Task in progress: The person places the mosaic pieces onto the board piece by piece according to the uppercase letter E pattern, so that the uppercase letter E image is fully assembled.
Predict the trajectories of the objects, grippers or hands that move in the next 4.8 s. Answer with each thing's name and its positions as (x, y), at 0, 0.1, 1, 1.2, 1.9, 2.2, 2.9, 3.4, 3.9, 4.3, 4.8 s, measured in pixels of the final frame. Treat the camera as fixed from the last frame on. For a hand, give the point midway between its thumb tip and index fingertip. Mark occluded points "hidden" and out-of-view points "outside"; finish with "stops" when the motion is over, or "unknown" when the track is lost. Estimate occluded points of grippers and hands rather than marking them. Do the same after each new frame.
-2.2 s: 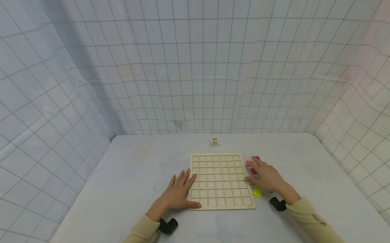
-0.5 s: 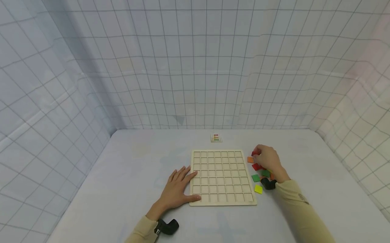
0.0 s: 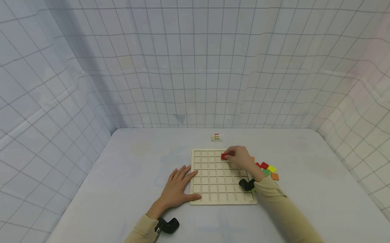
red square tile: (224, 157) (219, 156) (212, 159) stops
right hand: (219, 156) (214, 156) (207, 158) (207, 158) (212, 166) (219, 168) (251, 166) stops

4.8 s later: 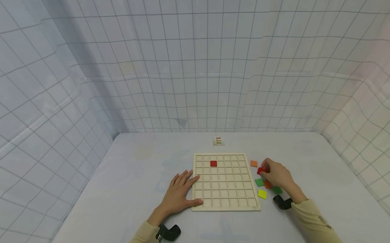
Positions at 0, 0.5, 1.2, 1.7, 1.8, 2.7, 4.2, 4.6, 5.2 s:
red square tile: (261, 170) (258, 168) (232, 164) (222, 163) stops
right hand: (255, 172) (250, 170) (227, 165) (217, 163) (216, 163) (216, 163) (244, 173) (261, 171) (260, 173)

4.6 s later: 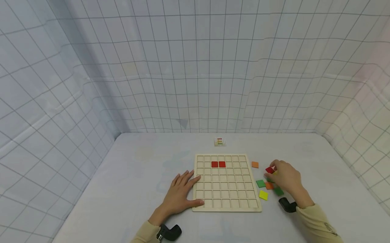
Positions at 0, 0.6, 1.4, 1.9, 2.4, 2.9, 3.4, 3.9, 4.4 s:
red square tile: (270, 170) (267, 170) (261, 174) (256, 170) (241, 167) (231, 165) stops
right hand: (262, 172) (261, 174) (254, 176) (248, 171) (235, 168) (227, 165) (225, 163) (225, 163) (225, 168)

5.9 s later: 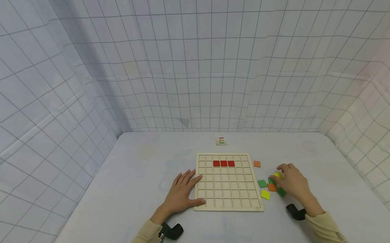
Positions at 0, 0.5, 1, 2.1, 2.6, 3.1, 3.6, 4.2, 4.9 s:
yellow square tile: (278, 175) (278, 174) (273, 172) (268, 171) (264, 170) (247, 168) (223, 169) (216, 168) (217, 170)
right hand: (268, 175) (273, 177) (266, 175) (262, 172) (258, 171) (240, 168) (219, 169) (212, 167) (212, 170)

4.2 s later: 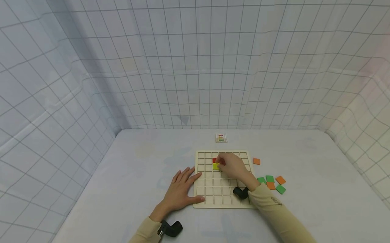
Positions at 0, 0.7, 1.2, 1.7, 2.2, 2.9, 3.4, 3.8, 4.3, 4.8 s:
orange square tile: (256, 161) (256, 161) (256, 161) (256, 161) (256, 161) (257, 162) (258, 168) (258, 168) (238, 167) (218, 175)
right hand: (211, 165) (212, 168) (212, 170) (214, 176) (231, 169) (250, 164) (251, 169) (250, 169) (230, 168) (213, 175)

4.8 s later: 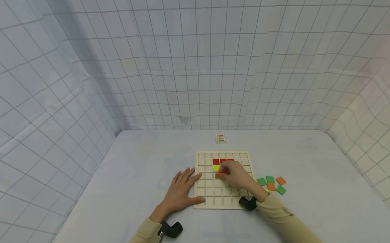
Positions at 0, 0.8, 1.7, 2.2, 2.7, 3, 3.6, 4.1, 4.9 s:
orange square tile: (271, 186) (271, 186) (271, 186) (271, 186) (271, 186) (271, 186) (270, 186) (261, 177) (225, 175)
right hand: (213, 175) (212, 175) (216, 183) (242, 180) (263, 186) (263, 186) (262, 186) (252, 179) (220, 175)

